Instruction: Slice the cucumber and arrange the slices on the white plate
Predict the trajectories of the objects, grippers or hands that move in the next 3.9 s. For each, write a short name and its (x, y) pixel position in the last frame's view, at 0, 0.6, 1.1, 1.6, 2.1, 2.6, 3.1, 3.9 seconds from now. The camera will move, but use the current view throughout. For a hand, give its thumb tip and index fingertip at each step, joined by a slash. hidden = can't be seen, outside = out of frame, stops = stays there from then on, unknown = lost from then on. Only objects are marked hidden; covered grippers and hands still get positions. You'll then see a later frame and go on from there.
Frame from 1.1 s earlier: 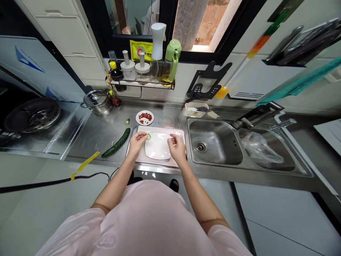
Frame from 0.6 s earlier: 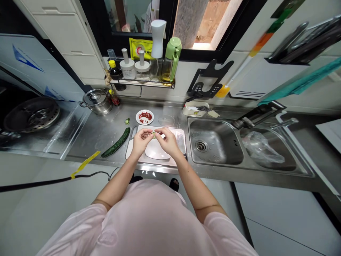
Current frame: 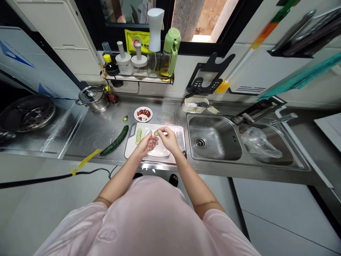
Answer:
left hand: (152, 131)/(157, 139) (156, 134)/(154, 131) (157, 134)/(154, 130) (159, 134)/(156, 130) stops

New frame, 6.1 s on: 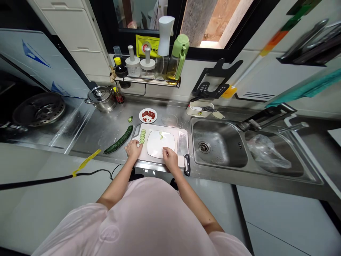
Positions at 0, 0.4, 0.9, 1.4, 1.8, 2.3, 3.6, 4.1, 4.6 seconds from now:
cucumber slice: (141, 142) (141, 142) (149, 134) (156, 132) (157, 131) (158, 132) (158, 128) (161, 133) (161, 134)
left hand: (141, 144)/(139, 143) (141, 144)/(140, 143) (148, 135)/(145, 134) (157, 135)/(154, 132) (154, 130)/(161, 138) (157, 132)/(155, 132) (160, 130)/(156, 127) (160, 132)/(158, 130) (159, 135)/(158, 134)
right hand: (164, 150)/(162, 149) (165, 150)/(162, 148) (166, 140)/(164, 139) (158, 132)/(157, 134) (160, 128)/(159, 131) (161, 129)/(160, 132) (164, 130)/(162, 132) (165, 132)/(164, 133) (164, 134)/(164, 135)

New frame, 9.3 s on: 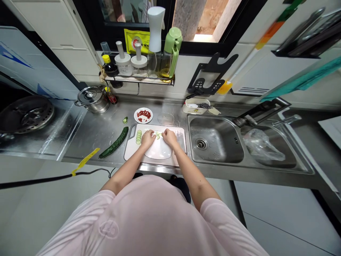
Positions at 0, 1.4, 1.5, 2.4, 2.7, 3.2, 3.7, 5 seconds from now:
cucumber slice: (139, 142) (138, 143) (137, 143) (145, 137) (147, 136) (149, 137) (152, 136) (153, 133)
left hand: (154, 136)/(154, 133) (138, 144)/(136, 142) (138, 144)/(136, 142) (145, 138)/(142, 136) (146, 137)/(144, 135) (148, 138)/(147, 135) (149, 132)/(153, 141) (155, 137)/(152, 133)
right hand: (164, 133)/(164, 134) (164, 133)/(164, 134) (164, 134)/(164, 134) (163, 131)/(162, 132) (153, 133)/(152, 133) (152, 136)/(152, 138) (155, 135)/(155, 136) (156, 136)/(156, 139)

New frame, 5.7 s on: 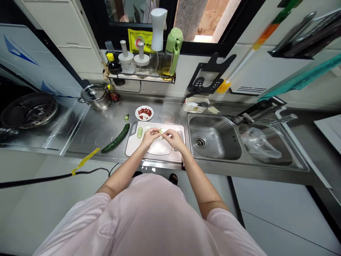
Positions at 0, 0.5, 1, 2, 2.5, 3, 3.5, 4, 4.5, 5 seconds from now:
cucumber slice: (161, 132) (165, 138) (166, 139) stops
right hand: (163, 135)/(163, 137) (167, 140)/(166, 142) (168, 142)/(168, 143) stops

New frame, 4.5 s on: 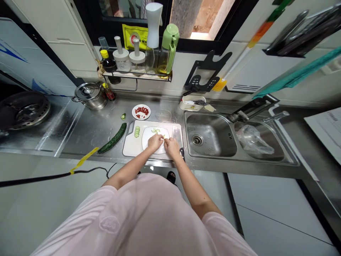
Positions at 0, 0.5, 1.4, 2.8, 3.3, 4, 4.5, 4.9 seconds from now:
cucumber slice: (136, 136) (136, 136) (136, 136) (138, 134) (146, 129) (149, 130) stops
left hand: (162, 140)/(163, 139) (163, 141)/(163, 140) (135, 137)/(133, 135) (137, 133)/(136, 132) (145, 129)/(143, 127) (142, 125)/(150, 129) (145, 125)/(154, 135) (147, 131)/(148, 130)
right hand: (166, 142)/(165, 141) (166, 142)/(165, 140) (172, 144)/(170, 142) (170, 142)/(168, 140) (158, 129)/(156, 125) (151, 126)/(150, 129) stops

